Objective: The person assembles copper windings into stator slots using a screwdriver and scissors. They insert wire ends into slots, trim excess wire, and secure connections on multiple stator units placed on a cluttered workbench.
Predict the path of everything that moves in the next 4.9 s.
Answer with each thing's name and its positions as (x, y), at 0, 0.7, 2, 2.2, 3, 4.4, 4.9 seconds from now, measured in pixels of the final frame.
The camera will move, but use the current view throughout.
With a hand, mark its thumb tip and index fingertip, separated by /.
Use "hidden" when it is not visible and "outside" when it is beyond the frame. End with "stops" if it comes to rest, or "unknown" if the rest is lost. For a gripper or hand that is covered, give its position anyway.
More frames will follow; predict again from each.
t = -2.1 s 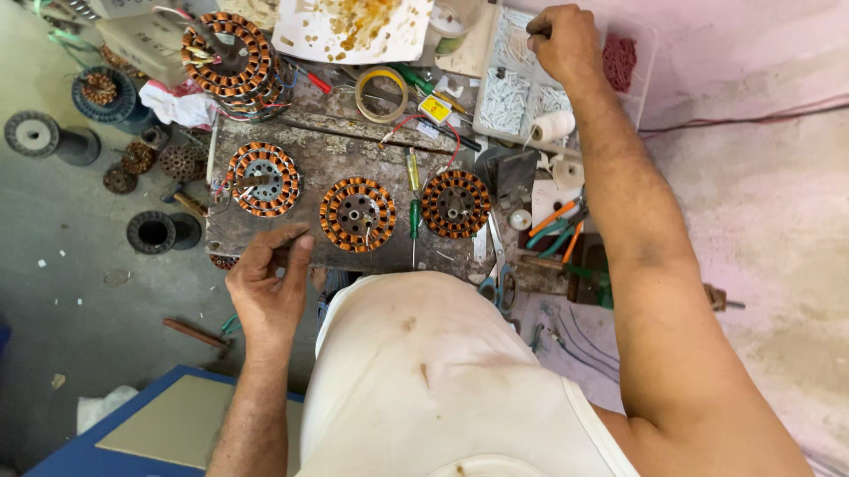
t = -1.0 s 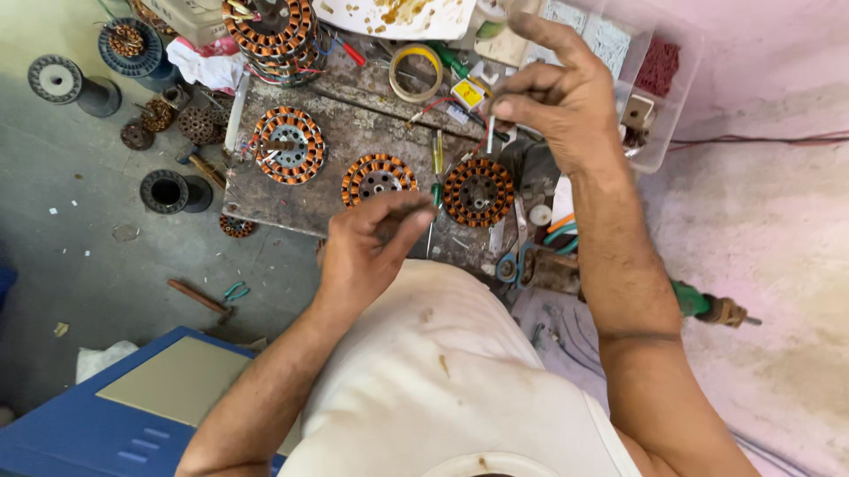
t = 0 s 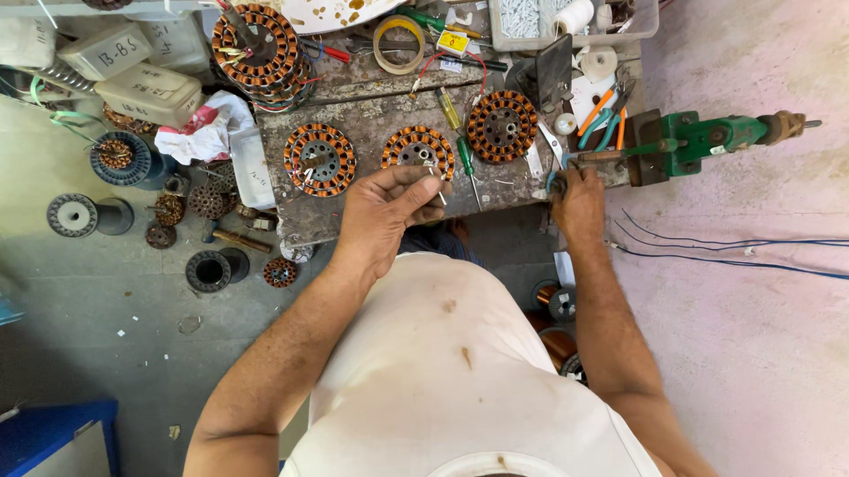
blue-handled scissors: (557, 159) (548, 207) (566, 225) (561, 218) (565, 188) stops
thin white insulation sleeve: (438, 191) (441, 185) (443, 183) (408, 200) hidden (471, 174) (461, 171)
left hand: (429, 184)/(433, 176) (440, 198)/(438, 186) (443, 204)/(441, 192) (410, 210)/(407, 195) (445, 202)/(441, 197) (447, 196)/(444, 188) (448, 192)/(444, 183)
right hand: (553, 193)/(561, 171) (556, 233)/(559, 200) (544, 262)/(573, 199) (544, 249)/(567, 201) (453, 214)/(461, 198) (468, 190)/(472, 165) (462, 181)/(464, 157)

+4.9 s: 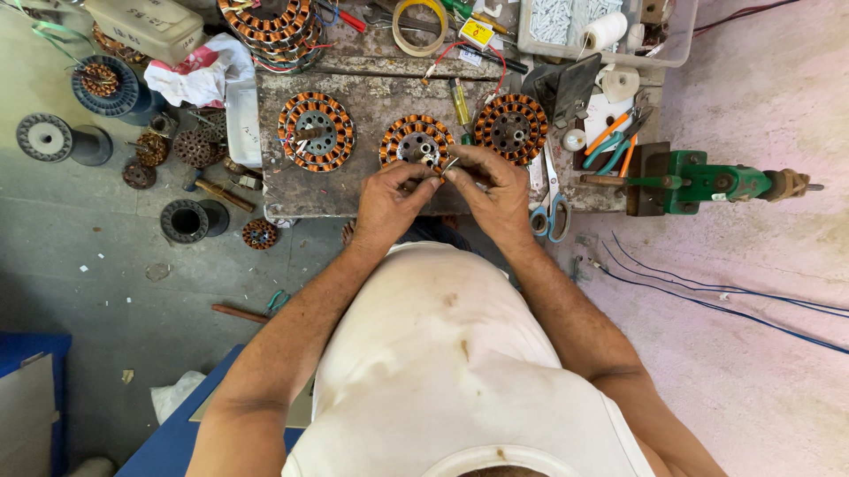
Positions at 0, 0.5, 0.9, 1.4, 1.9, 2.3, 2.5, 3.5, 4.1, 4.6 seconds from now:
right hand: (450, 174)/(455, 150) (449, 174)/(454, 151) (448, 174)/(451, 159) (452, 171)/(455, 158) (451, 171)/(453, 159) (450, 171)/(451, 159) (448, 173)/(448, 160) (439, 180)/(458, 131) (438, 188)/(459, 127) (430, 190)/(445, 133)

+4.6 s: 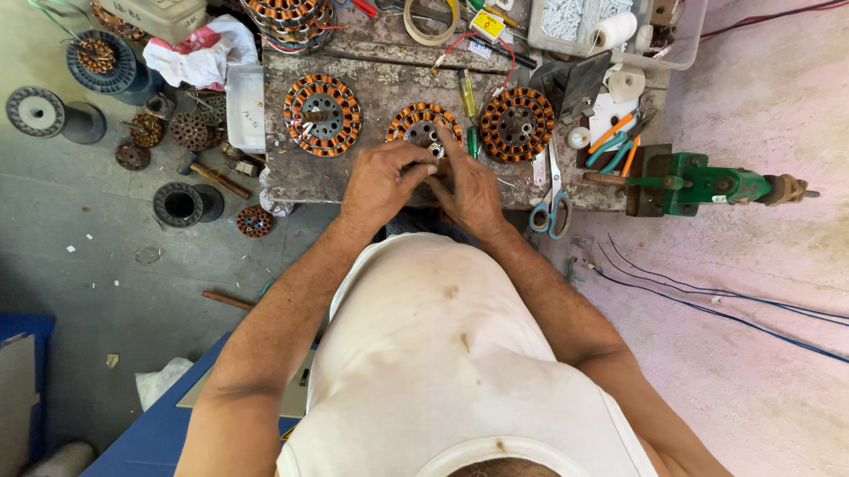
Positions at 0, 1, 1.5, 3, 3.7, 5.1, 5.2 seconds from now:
copper-wound stator with white leads: (423, 135) (427, 141) (429, 145) (432, 145) (409, 142) (386, 49) (386, 49)
left hand: (432, 170)/(432, 157) (417, 137)/(419, 132) (419, 130)/(419, 126) (419, 128)/(420, 124) (337, 194)/(334, 187) (398, 188)/(394, 147) (405, 184)/(404, 143)
right hand: (427, 181)/(445, 123) (433, 186)/(436, 166) (431, 191)/(428, 171) (432, 180)/(443, 172) (417, 147)/(420, 126) (509, 139)/(511, 98) (514, 129)/(520, 108)

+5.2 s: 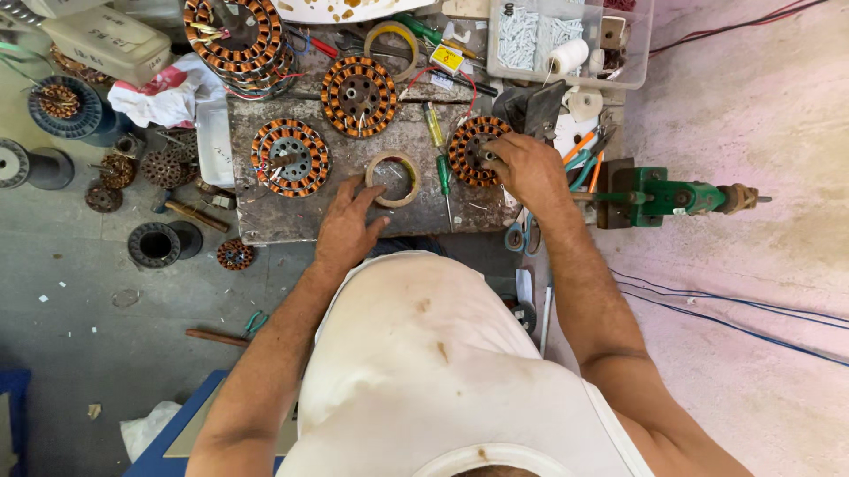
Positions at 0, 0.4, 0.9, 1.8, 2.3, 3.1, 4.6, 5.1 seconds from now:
dark copper-wound stator: (480, 151) (456, 168) (406, 191) (398, 194) stops
green-handled screwdriver: (444, 183) hidden hidden hidden (436, 195) (466, 192) (422, 213) (424, 209)
left hand: (386, 225)/(382, 187) (384, 218)/(380, 189) (390, 205)/(387, 182) (396, 223)/(388, 210) (406, 217)/(401, 210) (398, 229)/(391, 206) (399, 215)/(397, 209) (398, 215)/(399, 206)
right hand: (486, 166)/(489, 147) (474, 171)/(486, 147) (413, 202)/(415, 180) (410, 211)/(417, 200) (440, 194)/(445, 184) (448, 205)/(471, 190) (414, 218)/(430, 211) (415, 215)/(432, 201)

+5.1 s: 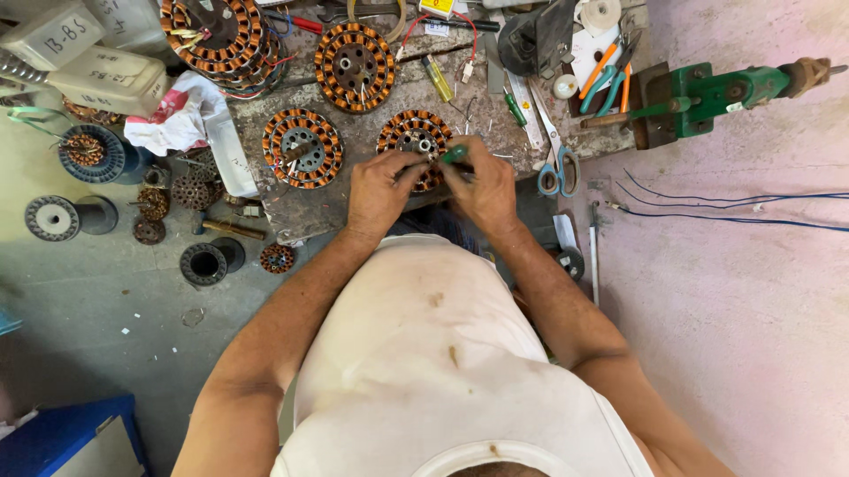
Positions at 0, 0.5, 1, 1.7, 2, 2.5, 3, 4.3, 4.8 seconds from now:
green-handled screwdriver: (451, 156) (462, 164) (442, 176) (487, 159) (491, 170) (462, 170) (444, 184) (469, 161) (466, 169)
left hand: (423, 166)/(422, 157) (424, 167)/(426, 157) (421, 168)/(423, 159) (429, 178)/(425, 158) (444, 176)/(434, 153) (423, 167)/(419, 160) stops
right hand: (440, 162)/(456, 143) (442, 168)/(461, 157) (432, 181)/(440, 169) (464, 166)/(484, 151) (468, 175)/(490, 161) (444, 174)/(461, 161) (438, 182)/(446, 168) (448, 170)/(469, 156) (444, 175)/(462, 163)

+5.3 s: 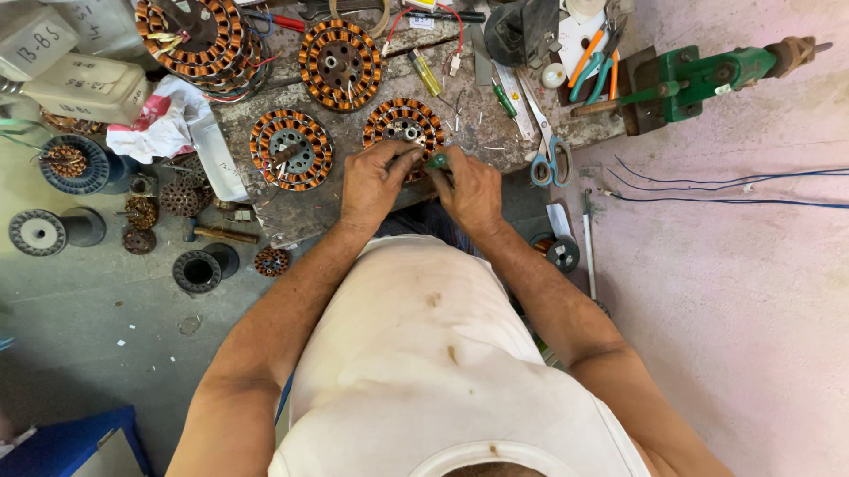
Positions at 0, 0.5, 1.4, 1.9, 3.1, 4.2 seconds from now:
dark copper-wound stator: (403, 135) (404, 134) (440, 101) (440, 101) (391, 103) (388, 107)
green-handled screwdriver: (436, 162) (444, 159) (500, 92) (492, 96) (492, 96) hidden
left hand: (417, 154)/(416, 147) (420, 151)/(416, 144) (461, 136)/(453, 130) (477, 162)/(465, 165) (376, 153)/(371, 147) (424, 156)/(423, 154)
right hand: (429, 170)/(437, 158) (435, 163)/(446, 147) (517, 115)/(523, 104) (515, 132)/(521, 120) (412, 140)/(421, 122) (434, 119)/(428, 113)

